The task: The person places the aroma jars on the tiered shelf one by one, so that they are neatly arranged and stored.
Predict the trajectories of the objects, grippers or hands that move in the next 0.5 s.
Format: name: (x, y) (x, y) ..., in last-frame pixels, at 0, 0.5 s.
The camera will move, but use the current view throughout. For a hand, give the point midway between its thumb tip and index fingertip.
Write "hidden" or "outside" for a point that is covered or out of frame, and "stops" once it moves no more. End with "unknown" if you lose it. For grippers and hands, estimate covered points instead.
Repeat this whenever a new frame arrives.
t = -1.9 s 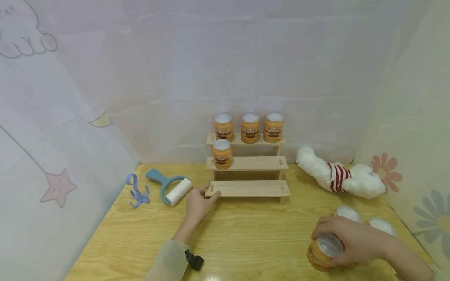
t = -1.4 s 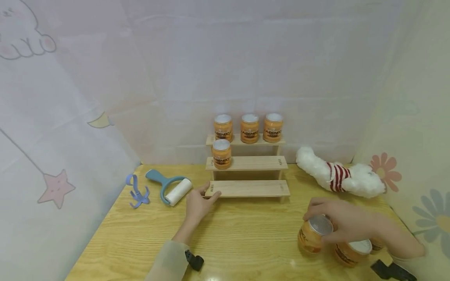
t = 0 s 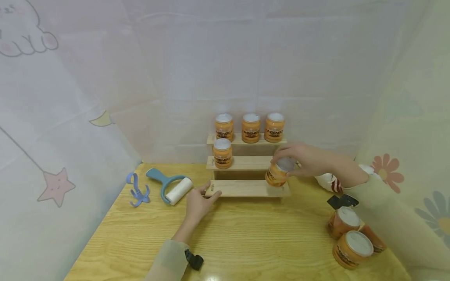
orange aroma jar with white lid: (280, 172) (266, 160)
right hand: (272, 170) (259, 159)

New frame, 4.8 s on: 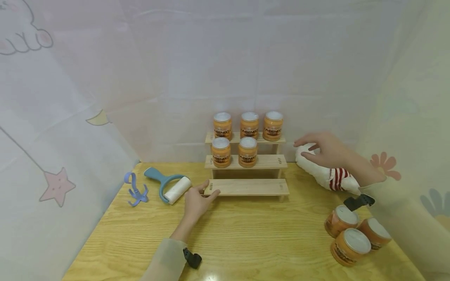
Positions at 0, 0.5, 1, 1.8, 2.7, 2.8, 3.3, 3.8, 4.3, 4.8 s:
orange aroma jar with white lid: (341, 221) (341, 221) (341, 221) (341, 221) (341, 221) (342, 221) (341, 216) (335, 203) (327, 194) (322, 183)
right hand: (291, 150) (305, 162) (315, 179) (337, 206) (335, 216) (334, 216) (332, 211) (327, 197) (320, 188) (314, 178)

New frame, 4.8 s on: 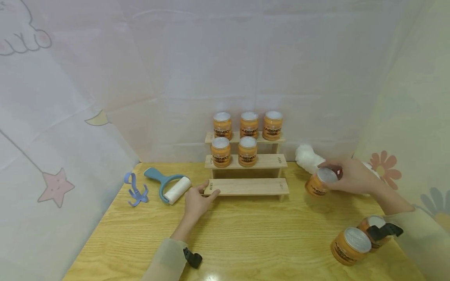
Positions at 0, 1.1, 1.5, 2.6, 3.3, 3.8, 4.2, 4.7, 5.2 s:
orange aroma jar with white lid: (321, 182) (308, 167) (300, 161) (284, 151) (276, 150) stops
right hand: (314, 177) (301, 162) (295, 156) (279, 145) (270, 143) stops

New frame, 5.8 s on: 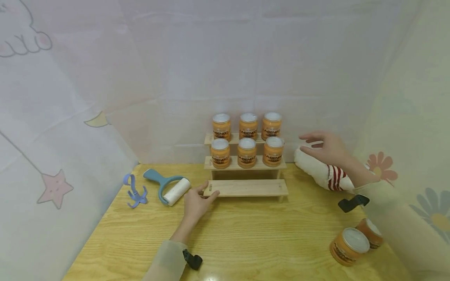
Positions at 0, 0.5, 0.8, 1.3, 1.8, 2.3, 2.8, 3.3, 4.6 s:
orange aroma jar with white lid: (371, 234) (371, 234) (371, 234) (371, 234) (371, 234) (371, 234) (374, 232) (371, 227) (311, 172)
right hand: (294, 143) (314, 156) (326, 164) (344, 180) (354, 196) (359, 214) (360, 223) (361, 219) (301, 164)

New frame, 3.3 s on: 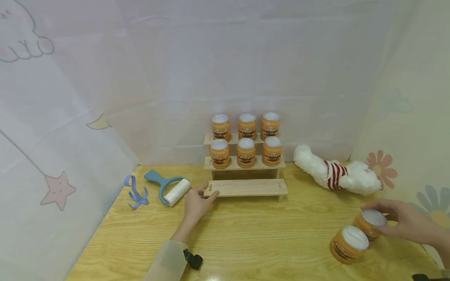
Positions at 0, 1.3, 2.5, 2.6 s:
orange aroma jar with white lid: (370, 225) (308, 169) (249, 164) (246, 163)
right hand: (360, 217) (299, 163) (239, 158) (235, 158)

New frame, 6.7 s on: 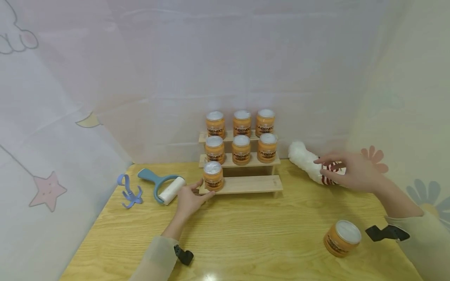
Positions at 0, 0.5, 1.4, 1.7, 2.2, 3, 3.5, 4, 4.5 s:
orange aroma jar with white lid: (342, 238) (342, 238) (342, 238) (342, 237) (328, 214) (294, 189) (277, 179) (263, 175) (253, 175)
right hand: (313, 168) (325, 194) (339, 230) (338, 232) (323, 210) (288, 184) (271, 172) (256, 170) (246, 169)

